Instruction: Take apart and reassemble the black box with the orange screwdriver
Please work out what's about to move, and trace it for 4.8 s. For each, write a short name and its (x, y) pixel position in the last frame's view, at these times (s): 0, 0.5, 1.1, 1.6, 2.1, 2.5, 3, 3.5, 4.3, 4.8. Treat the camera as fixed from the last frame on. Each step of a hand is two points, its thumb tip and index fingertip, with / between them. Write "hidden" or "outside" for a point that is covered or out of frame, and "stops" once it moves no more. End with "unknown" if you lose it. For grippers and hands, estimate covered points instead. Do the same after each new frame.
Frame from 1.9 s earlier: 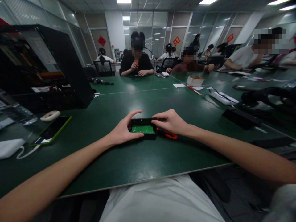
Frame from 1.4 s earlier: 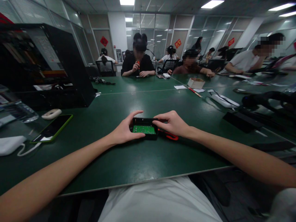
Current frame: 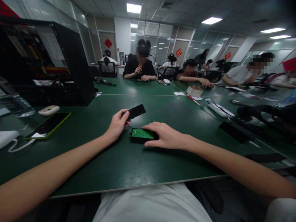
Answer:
black box with green circuit board: (143, 136) (179, 123) (208, 112) stops
flat black box lid: (136, 112) (139, 119) (141, 121) (145, 129) (147, 130) (177, 105) (210, 108) (209, 108) (208, 108) hidden
left hand: (132, 112)/(132, 113) (137, 118)/(136, 118) (139, 120)/(137, 119) (146, 132)/(142, 129) (144, 131)/(143, 133) (142, 127)/(139, 118) (141, 126)/(143, 124) (141, 128)/(144, 128) (141, 130)/(145, 132) (141, 131)/(145, 133)

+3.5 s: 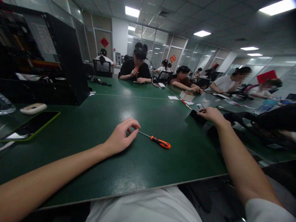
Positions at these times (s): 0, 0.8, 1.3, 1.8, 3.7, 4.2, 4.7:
closed black box: (225, 135) (225, 135) (225, 135) (225, 135) (225, 135) (225, 135) (192, 129)
left hand: (138, 131)/(140, 131) (137, 133)/(141, 135) (137, 134)/(141, 137) stops
right hand: (197, 113)/(199, 114) (195, 116)/(196, 113) (193, 114)/(197, 110) (189, 114)/(191, 112) unknown

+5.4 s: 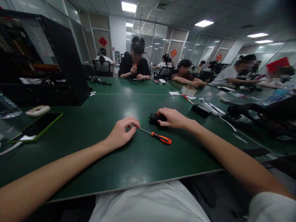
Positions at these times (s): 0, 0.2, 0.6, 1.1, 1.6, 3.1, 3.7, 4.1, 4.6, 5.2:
closed black box: (158, 120) (158, 120) (153, 122) (139, 128) (141, 130) (146, 133) stops
orange and black screwdriver: (158, 137) (158, 137) (158, 137) (156, 138) (170, 119) (147, 113) (147, 114) (148, 113) (149, 113) (155, 111)
left hand: (136, 127)/(140, 131) (137, 127)/(140, 130) (137, 127)/(140, 122) (140, 129)/(140, 123) (142, 133)/(141, 125) (144, 130)/(147, 133) (144, 129)/(147, 133) (144, 130)/(147, 134) (145, 131)/(147, 135) (147, 136)/(146, 126)
right hand: (159, 122)/(158, 117) (156, 126)/(154, 115) (153, 126)/(151, 118) (158, 144)/(149, 124) (171, 122)/(169, 118) (146, 114)/(143, 114) (146, 113)/(141, 116) (142, 109)/(147, 111) (147, 114)/(148, 114) (153, 111)/(152, 112)

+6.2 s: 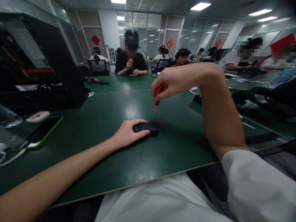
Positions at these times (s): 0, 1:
right hand: (157, 101)/(156, 102) (156, 101)/(149, 99)

